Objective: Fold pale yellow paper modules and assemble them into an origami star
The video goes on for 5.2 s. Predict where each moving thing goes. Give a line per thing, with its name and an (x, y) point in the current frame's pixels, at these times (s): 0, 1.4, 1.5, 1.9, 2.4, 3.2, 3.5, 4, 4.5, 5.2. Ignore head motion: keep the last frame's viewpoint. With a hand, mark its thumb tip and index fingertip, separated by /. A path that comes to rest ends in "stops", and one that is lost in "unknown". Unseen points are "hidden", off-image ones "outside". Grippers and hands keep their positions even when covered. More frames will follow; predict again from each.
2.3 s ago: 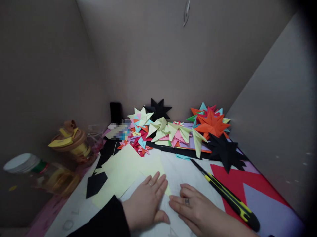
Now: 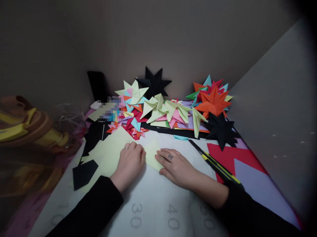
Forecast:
pale yellow folded paper module: (153, 155) (152, 156) (152, 156) (153, 154) (153, 155) (158, 164) (156, 165) (158, 153) (163, 155) (163, 160)
left hand: (143, 151)/(142, 154) (152, 180)/(140, 154) (164, 195)/(157, 163) (175, 215)/(170, 176) (154, 186)/(144, 158) (151, 177)/(153, 166) (152, 177)/(154, 168) (146, 171)/(151, 168) (168, 171)/(159, 149) (144, 134)/(143, 121)
right hand: (160, 170)/(155, 157) (164, 176)/(155, 160) (164, 173)/(155, 160) (163, 172)/(155, 160) (163, 173)/(155, 160) (165, 162)/(162, 164) (164, 166)/(162, 168) (167, 162)/(165, 160) (176, 156)/(176, 152) (182, 148)/(175, 144)

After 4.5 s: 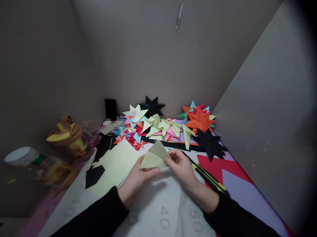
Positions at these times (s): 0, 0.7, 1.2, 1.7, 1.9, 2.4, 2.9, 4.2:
pale yellow folded paper module: (156, 157) (156, 162) (161, 171) (160, 166) (158, 158) (163, 143) (150, 154) (163, 144)
left hand: (158, 167)/(153, 154) (142, 139)/(142, 132) (161, 165)/(166, 157) (157, 157)/(158, 159) (153, 153)/(155, 154) (155, 155)/(141, 139) (157, 157)/(157, 155) (159, 154)/(159, 151)
right hand: (165, 157)/(166, 156) (170, 153)/(166, 151) (173, 155)/(170, 144) (168, 163)/(161, 162) (174, 155)/(170, 151) (174, 152)/(176, 155) (169, 163)/(169, 164) (164, 161)/(165, 158)

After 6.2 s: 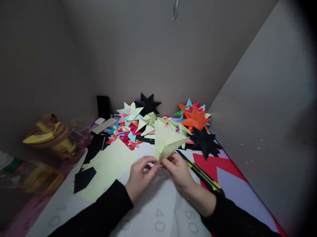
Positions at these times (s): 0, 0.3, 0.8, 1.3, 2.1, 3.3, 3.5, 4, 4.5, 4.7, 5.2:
pale yellow folded paper module: (166, 140) (167, 144) (164, 144) (170, 141) (170, 143) (155, 165) (151, 162) (134, 171) (138, 176) (147, 179) (141, 178)
left hand: (157, 164)/(158, 162) (156, 163)/(159, 157) (159, 163)/(157, 163) (160, 168)/(160, 171) (161, 163)/(160, 166) (145, 208)/(145, 210) (143, 202)/(141, 201) (143, 194)/(139, 194) (145, 194)/(143, 188) (153, 201)/(150, 198) (148, 197)/(145, 194)
right hand: (161, 158)/(161, 157) (159, 160)/(159, 157) (159, 159)/(160, 161) (163, 155)/(165, 159) (161, 159)/(163, 162) (146, 190)/(149, 191) (145, 188)/(149, 188) (139, 197)/(145, 200) (142, 194)/(143, 186) (144, 193)/(145, 184) (142, 196)/(144, 187)

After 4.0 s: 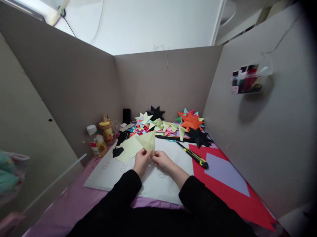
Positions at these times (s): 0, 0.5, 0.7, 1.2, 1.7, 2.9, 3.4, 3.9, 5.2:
pale yellow folded paper module: (148, 142) (149, 144) (155, 146) (151, 146) (155, 145) (153, 145) (149, 142) (146, 145) (159, 161)
left hand: (152, 151)/(150, 154) (153, 152)/(152, 153) (158, 156)/(156, 159) (155, 154)/(153, 157) (153, 152)/(154, 154) (151, 152)/(150, 156) (152, 153)/(149, 158) (139, 146)/(139, 149) (154, 159)/(156, 152)
right hand: (150, 158)/(153, 160) (152, 152)/(152, 151) (153, 151)/(153, 150) (152, 152)/(153, 152) (154, 151)/(155, 152) (151, 154)/(152, 153) (152, 157)/(155, 159) (151, 159)/(156, 160) (165, 146)/(168, 143)

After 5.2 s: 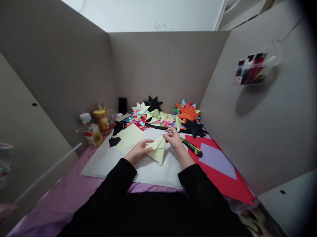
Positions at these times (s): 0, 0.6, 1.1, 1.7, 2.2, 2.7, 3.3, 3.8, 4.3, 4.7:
pale yellow folded paper module: (157, 149) (152, 138) (154, 136) (151, 139) (151, 134) (154, 133) (148, 148) (149, 149) (144, 146) (137, 139)
left hand: (153, 147)/(154, 141) (146, 139)/(147, 137) (146, 144)/(145, 141) (143, 145)/(147, 141) (144, 141)/(143, 141) (141, 138)/(134, 138) (149, 144)/(147, 145) (149, 145)/(149, 143) (145, 140)/(144, 138) (134, 134)/(132, 138)
right hand: (163, 135)/(166, 132) (158, 140)/(156, 139) (158, 139)/(157, 137) (156, 141)/(154, 139) (155, 138)/(156, 138) (161, 134)/(165, 135) (155, 138)/(155, 138) (152, 143)/(154, 146) (148, 147)/(151, 150) (149, 150)/(150, 151)

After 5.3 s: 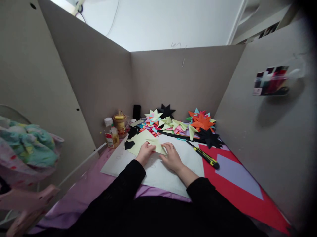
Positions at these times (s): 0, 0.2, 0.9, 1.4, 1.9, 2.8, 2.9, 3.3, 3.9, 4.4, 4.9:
pale yellow folded paper module: (157, 146) (157, 146) (163, 148) (164, 147) (166, 147) (165, 149) (162, 143) (161, 140) (161, 142) (161, 144) (162, 147)
left hand: (157, 147)/(153, 145) (161, 148)/(157, 148) (157, 144)/(158, 142) (159, 147)/(157, 140) (158, 148)/(158, 143) (156, 143)/(156, 142) (153, 141)/(153, 140) (152, 141)/(151, 138) (158, 146)/(157, 141) (157, 146)/(156, 140) (157, 146)/(159, 141)
right hand: (163, 154)/(161, 146) (163, 153)/(160, 144) (169, 148)/(167, 144) (170, 147)/(172, 139) (173, 147)/(173, 141) (173, 143)/(173, 143) (173, 143)/(173, 141) (173, 143)/(171, 143) (169, 147)/(167, 147) (170, 145)/(167, 151) (167, 150)/(164, 149)

